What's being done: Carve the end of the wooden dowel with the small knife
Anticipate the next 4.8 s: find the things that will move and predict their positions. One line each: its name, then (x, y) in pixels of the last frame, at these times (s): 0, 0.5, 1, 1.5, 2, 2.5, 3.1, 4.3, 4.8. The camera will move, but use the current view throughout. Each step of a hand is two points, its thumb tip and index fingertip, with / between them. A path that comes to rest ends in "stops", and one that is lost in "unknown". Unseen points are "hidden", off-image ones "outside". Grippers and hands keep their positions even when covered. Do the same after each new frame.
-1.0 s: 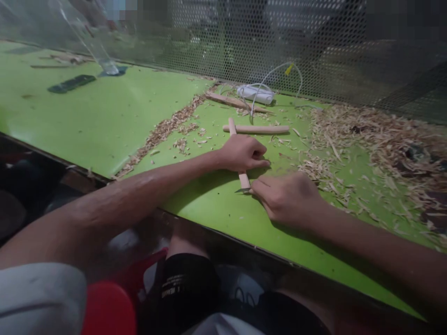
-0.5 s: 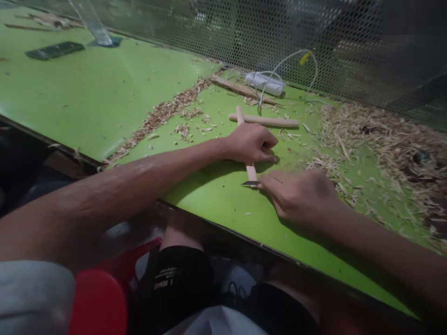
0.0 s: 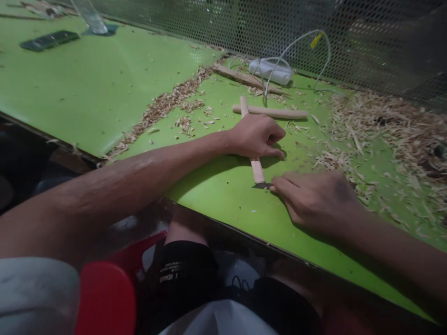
small carving knife: (269, 186) (263, 181) (272, 181) (275, 180) (271, 179) (273, 179) (274, 179) (275, 179) (271, 180)
left hand: (279, 153)/(266, 148) (280, 152)/(268, 148) (286, 148)/(269, 150) (303, 142)/(279, 152) (292, 145)/(282, 151) (288, 145)/(280, 149) (283, 144)/(281, 146) (281, 143)/(278, 148) (280, 146)/(277, 148)
right hand: (278, 185)/(287, 193) (272, 181)/(280, 190) (277, 180)/(276, 186) (281, 182)/(281, 185) (279, 182)/(278, 186) (279, 182)/(277, 184) (283, 182)/(284, 188) (280, 181)/(279, 185) (279, 183)/(277, 188)

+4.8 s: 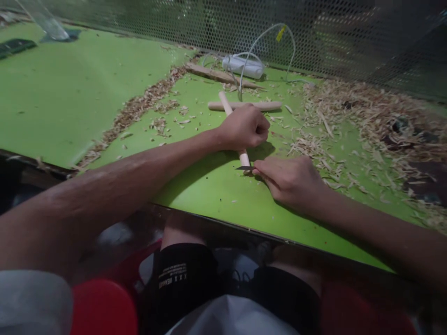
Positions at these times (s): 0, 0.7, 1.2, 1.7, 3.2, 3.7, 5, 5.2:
pale wooden dowel: (235, 132) (235, 132) (233, 133) (232, 134) (231, 134) (231, 134) (222, 132) (222, 132)
small carving knife: (251, 168) (254, 169) (248, 169) (247, 168) (243, 170) (248, 161) (270, 174) (274, 165)
left hand: (258, 136)/(254, 138) (257, 134)/(247, 134) (253, 135)/(247, 134) (251, 131)/(244, 135) (247, 136)/(239, 130) (248, 137)/(241, 132) (231, 82)/(222, 93) (220, 60)/(204, 76)
right hand: (257, 170)/(258, 176) (259, 171)/(255, 173) (253, 172)/(252, 173) (252, 170)/(250, 171) (251, 169)/(248, 173) (252, 164)/(250, 167) (270, 157)/(251, 157) (273, 149)/(257, 152)

